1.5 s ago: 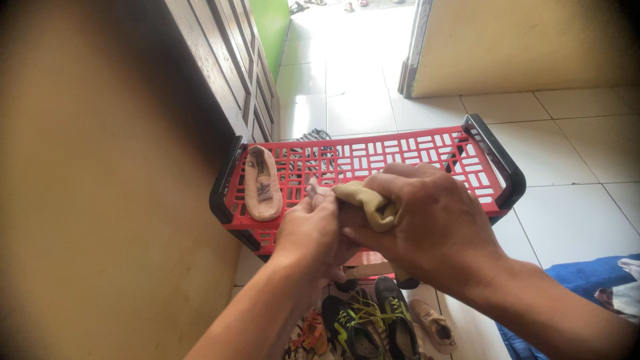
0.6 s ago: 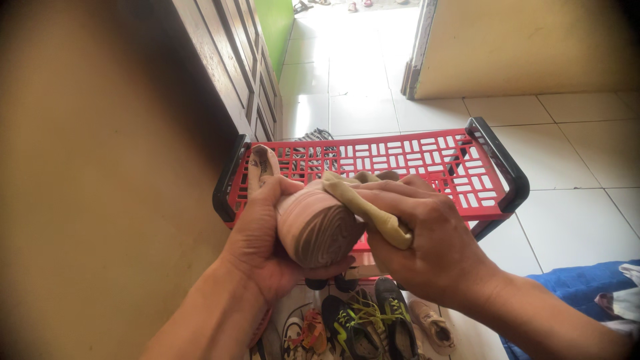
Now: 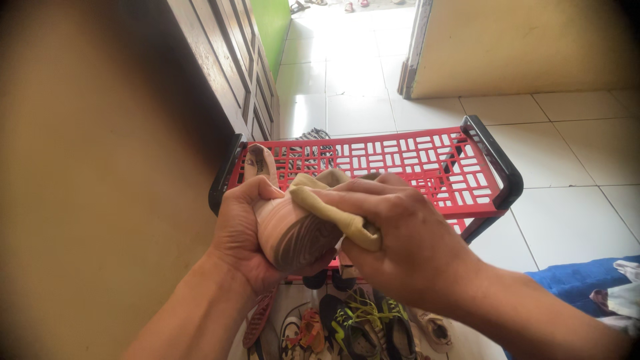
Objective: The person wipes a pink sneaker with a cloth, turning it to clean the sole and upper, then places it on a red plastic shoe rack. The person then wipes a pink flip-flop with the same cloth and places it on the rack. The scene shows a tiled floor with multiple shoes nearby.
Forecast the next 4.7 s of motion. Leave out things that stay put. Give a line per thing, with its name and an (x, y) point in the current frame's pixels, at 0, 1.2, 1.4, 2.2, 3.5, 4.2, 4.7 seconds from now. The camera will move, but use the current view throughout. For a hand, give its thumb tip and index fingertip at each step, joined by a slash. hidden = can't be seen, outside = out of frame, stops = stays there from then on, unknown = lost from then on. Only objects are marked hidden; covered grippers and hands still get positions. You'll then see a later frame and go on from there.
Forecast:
pink sneaker: (300, 230) (318, 228) (318, 224) (334, 236) (335, 228) (328, 212) (330, 210)
pale yellow cloth: (335, 208) (401, 189) (399, 205) (416, 265) (380, 257) (374, 257) (391, 235)
left hand: (279, 187)/(326, 184) (291, 185)/(346, 190) (287, 181)/(348, 186) (291, 193)/(368, 203) (313, 191)/(307, 196) (305, 183)/(298, 182) (306, 173)/(291, 179)
right hand: (345, 242)/(303, 188) (405, 216)/(378, 169) (401, 223)/(367, 177) (393, 197)/(377, 205) (335, 194)/(320, 197) (356, 219)/(341, 204) (376, 222)/(369, 215)

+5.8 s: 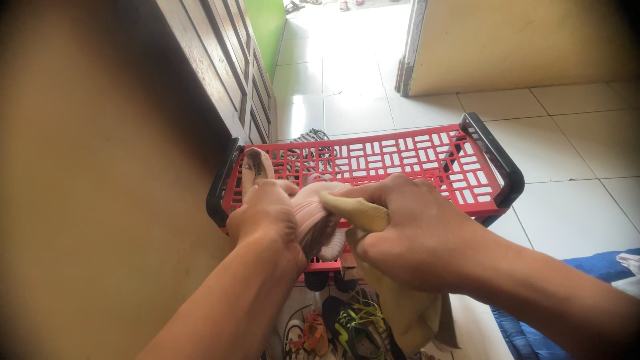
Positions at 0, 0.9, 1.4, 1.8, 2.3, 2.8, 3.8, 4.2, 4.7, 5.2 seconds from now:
pink sneaker: (316, 215) (311, 229) (334, 252) (331, 262) (322, 216) (317, 212) (333, 238) (315, 233) (338, 241) (344, 259)
pale yellow cloth: (395, 270) (334, 231) (351, 217) (347, 202) (354, 206) (370, 226) (363, 225) (367, 262) (363, 214) (381, 218)
left hand: (289, 185)/(287, 192) (299, 183)/(329, 200) (327, 187)/(345, 199) (309, 178)/(324, 189) (306, 178)/(321, 187) (298, 168)/(313, 174) (291, 188)/(313, 185) (281, 185)/(299, 183) (302, 190)/(337, 189) (333, 208)/(368, 203)
right hand: (361, 244)/(320, 216) (352, 253)/(312, 196) (369, 257)/(341, 187) (335, 249)/(319, 182) (352, 249)/(319, 208) (386, 265)/(342, 230) (381, 251)/(339, 190) (388, 295)/(347, 245) (360, 236)/(326, 178) (381, 246)/(347, 213)

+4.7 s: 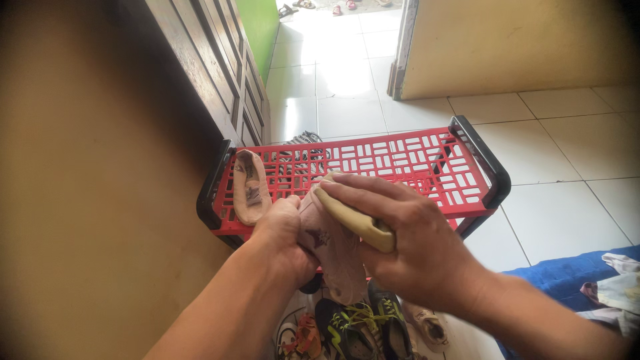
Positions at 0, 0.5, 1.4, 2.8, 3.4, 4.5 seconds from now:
pink sneaker: (332, 245) (338, 263) (334, 234) (326, 216) (338, 222) (356, 200)
pale yellow cloth: (356, 218) (374, 222) (366, 217) (387, 203) (421, 254) (419, 194)
left hand: (296, 194)/(330, 193) (327, 212)/(362, 207) (329, 179)/(359, 180) (316, 141)/(345, 171) (304, 149)/(361, 179) (343, 209)/(351, 203)
right hand: (353, 240)/(319, 183) (374, 250)/(341, 217) (370, 233)/(329, 200) (392, 219)/(353, 178) (444, 174)/(391, 183) (419, 122)/(393, 149)

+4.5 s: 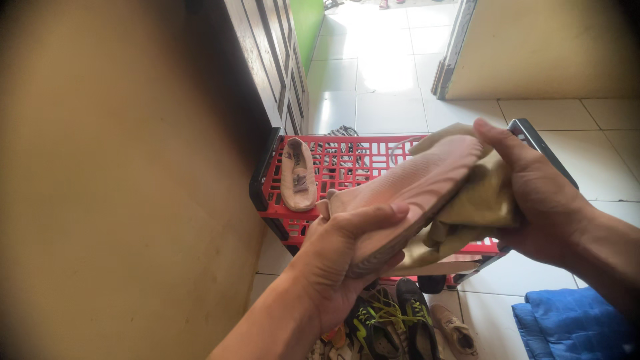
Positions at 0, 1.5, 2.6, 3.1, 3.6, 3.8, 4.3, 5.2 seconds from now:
pink sneaker: (405, 200) (381, 161) (378, 165) (370, 179) (367, 188) (357, 183) (367, 212) (386, 205)
pale yellow cloth: (470, 200) (422, 251) (437, 277) (428, 247) (407, 201) (376, 215) (423, 187) (445, 270)
left hand: (400, 208)/(402, 203) (368, 160)/(387, 161) (364, 142)/(330, 208) (373, 166)/(334, 218) (365, 165)/(325, 194) (334, 159)/(330, 190) (360, 174)/(367, 195) (364, 180)/(336, 187)
right hand: (480, 125)/(443, 151) (427, 173)/(398, 204) (432, 236)/(421, 236) (402, 214)/(395, 216) (409, 220)/(381, 174) (391, 246)/(359, 202) (441, 212)/(393, 177) (459, 187)/(434, 205)

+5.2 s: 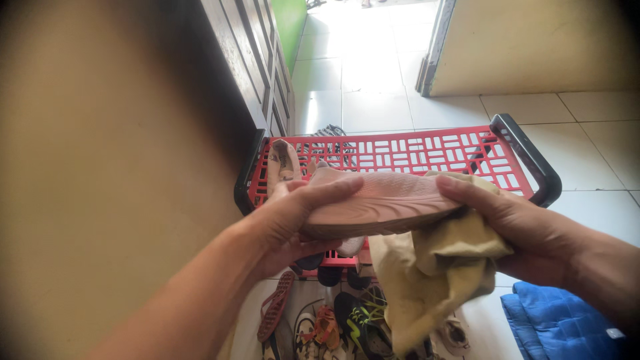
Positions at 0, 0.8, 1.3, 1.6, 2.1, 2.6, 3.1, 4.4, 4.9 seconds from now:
pink sneaker: (375, 202) (347, 197) (342, 201) (315, 195) (309, 192) (328, 215) (329, 233) (354, 158) (349, 152)
pale yellow cloth: (435, 265) (396, 204) (399, 242) (403, 215) (374, 277) (355, 270) (375, 261) (358, 241) (350, 222)
pink sneaker: (283, 168) (283, 168) (283, 168) (283, 168) (283, 168) (283, 168) (283, 168) (299, 173) (304, 171)
left hand: (353, 177)/(325, 185) (326, 184)/(343, 187) (310, 165)/(343, 169) (285, 165)/(317, 172) (272, 154)/(300, 157) (311, 187)/(350, 198) (317, 205)/(349, 230) (312, 198)/(311, 212) (322, 201)/(306, 198)
right hand: (446, 182)/(423, 201) (367, 243)/(386, 193) (397, 220)/(374, 202) (406, 193)/(396, 167) (365, 280)/(346, 272) (357, 197)/(334, 198) (368, 201)/(373, 209) (374, 183)/(352, 206) (369, 182)/(344, 199)

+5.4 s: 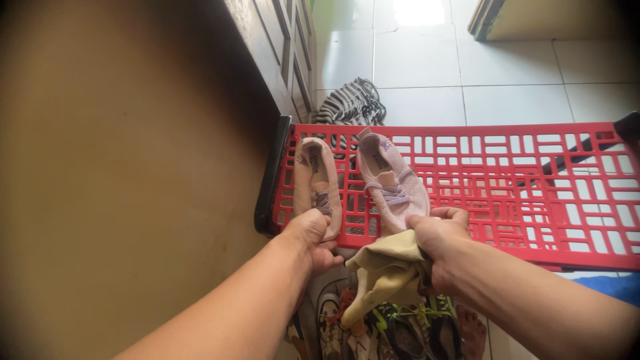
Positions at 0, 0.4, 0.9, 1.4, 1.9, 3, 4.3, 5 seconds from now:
pink sneaker: (392, 183) (363, 184) (369, 183) (348, 178) (343, 176) (377, 236) stops
pale yellow cloth: (388, 272) (360, 296) (419, 302) (421, 300) (427, 309) outside outside outside
left hand: (334, 219)/(345, 214) (327, 227)/(336, 221) (352, 247)/(347, 194) (323, 217)/(333, 202) (323, 228)/(323, 218) (321, 342)/outside outside outside
right hand: (407, 216)/(431, 213) (354, 241)/(370, 210) (381, 274)/(348, 232) (402, 273)/(384, 224) (404, 280)/(393, 239) outside/(354, 341) outside outside

